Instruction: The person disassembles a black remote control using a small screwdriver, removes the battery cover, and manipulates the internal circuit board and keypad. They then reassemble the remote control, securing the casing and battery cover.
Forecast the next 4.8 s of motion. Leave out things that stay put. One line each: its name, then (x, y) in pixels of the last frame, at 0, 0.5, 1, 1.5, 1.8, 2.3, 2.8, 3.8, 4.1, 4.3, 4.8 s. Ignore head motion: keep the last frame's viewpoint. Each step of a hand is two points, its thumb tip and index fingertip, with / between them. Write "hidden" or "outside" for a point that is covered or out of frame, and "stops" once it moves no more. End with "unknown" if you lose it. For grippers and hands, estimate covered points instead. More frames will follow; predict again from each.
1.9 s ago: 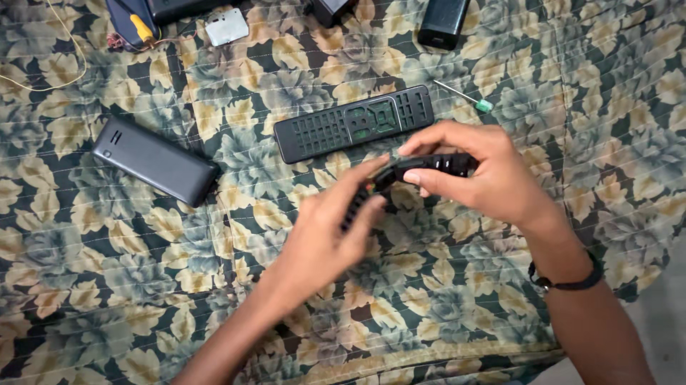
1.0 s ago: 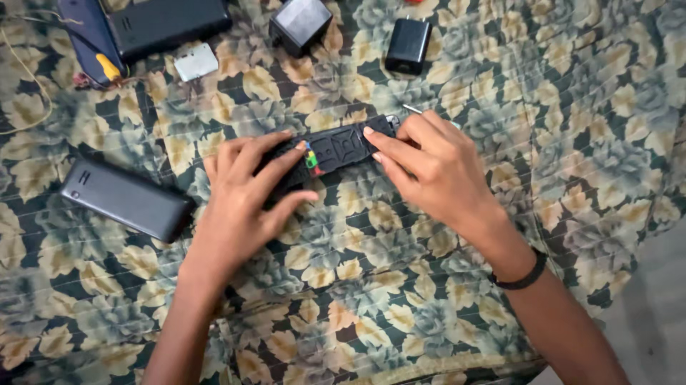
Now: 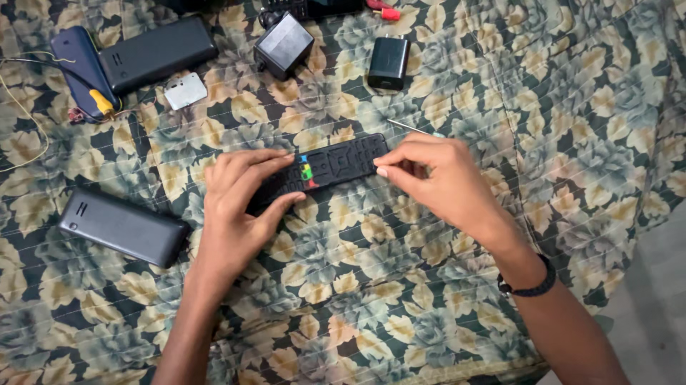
black rubber keypad with coloured buttons: (318, 168) (319, 170) (309, 164) (320, 165) (323, 162) (320, 155) (320, 165) (322, 164) (328, 165) (332, 168) (317, 173)
black remote control casing: (316, 171) (316, 171) (316, 171) (316, 172) (318, 168) (319, 162) (315, 164) (307, 154) stops
small green-handled screwdriver: (416, 129) (416, 129) (416, 129) (416, 129) (416, 129) (411, 141) (395, 148) hidden hidden hidden hidden
left hand: (301, 200)/(288, 159) (296, 200)/(287, 163) (306, 206)/(326, 156) (311, 179)/(320, 150) (315, 178)/(320, 149) (316, 172)/(288, 137) (320, 187)/(296, 146) (319, 184)/(310, 172) (310, 184)/(314, 176) (313, 195)/(322, 182) (309, 182)/(288, 161)
right hand: (381, 171)/(379, 162) (353, 206)/(338, 161) (361, 175)/(338, 149) (364, 161)/(347, 143) (355, 169)/(348, 147) (410, 144)/(424, 140) (389, 149)/(377, 132) (409, 127)/(410, 135) (411, 127)/(403, 136) (372, 160)/(378, 129) (368, 169)/(401, 186)

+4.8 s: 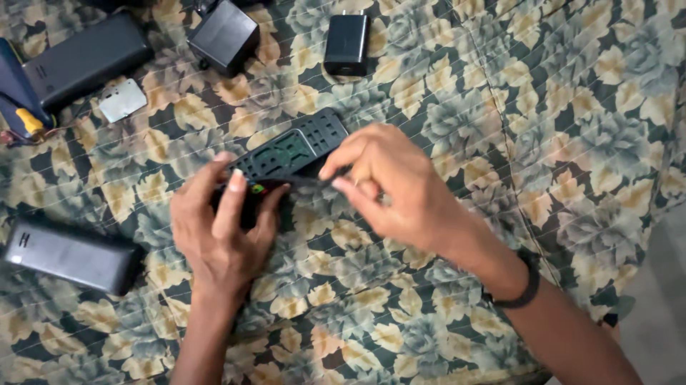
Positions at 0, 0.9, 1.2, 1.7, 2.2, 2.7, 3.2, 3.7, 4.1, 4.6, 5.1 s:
black rubber keypad with coloured buttons: (273, 186) (111, 173) (148, 194) (151, 212) stops
black remote control casing: (277, 156) (277, 156) (277, 156) (286, 164) (282, 167) (281, 171) (285, 164) (285, 164) (284, 164) (295, 168) (301, 186)
small green-handled screwdriver: hidden (414, 86) (389, 122) (373, 136) (358, 149) (349, 136) (345, 141) (347, 143) (344, 150) (368, 128) (391, 128)
left hand: (277, 190)/(238, 175) (105, 205)/(75, 154) (151, 221)/(96, 147) (286, 212)/(241, 162) (273, 194)/(255, 174) (284, 202)/(254, 174) (278, 198)/(257, 171) (278, 200)/(258, 172) (280, 199)/(260, 171) (281, 209)/(281, 175) (286, 219)/(271, 193)
right hand: (334, 175)/(370, 194) (406, 90)/(409, 120) (370, 126)/(374, 96) (360, 134)/(353, 122) (352, 146)/(347, 137) (350, 138)/(351, 136) (349, 146)/(349, 145) (350, 147)/(353, 147) (350, 157)/(347, 151) (378, 135)/(368, 123) (374, 124)/(372, 115)

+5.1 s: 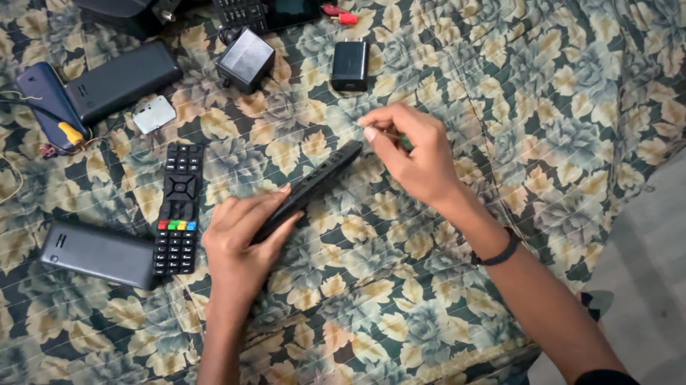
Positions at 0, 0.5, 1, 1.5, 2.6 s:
black remote control casing: (305, 192) (275, 179) (276, 175) (283, 157) (299, 168)
small green-handled screwdriver: (386, 134) (376, 138) (373, 133) (366, 137) (346, 168)
left hand: (294, 219)/(281, 194) (273, 212)/(254, 183) (269, 217)/(243, 169) (258, 218)/(262, 195) (293, 216)/(275, 184)
right hand: (371, 131)/(369, 124) (365, 143)/(357, 132) (366, 140)/(360, 130) (357, 141)/(351, 131) (337, 170)/(333, 159)

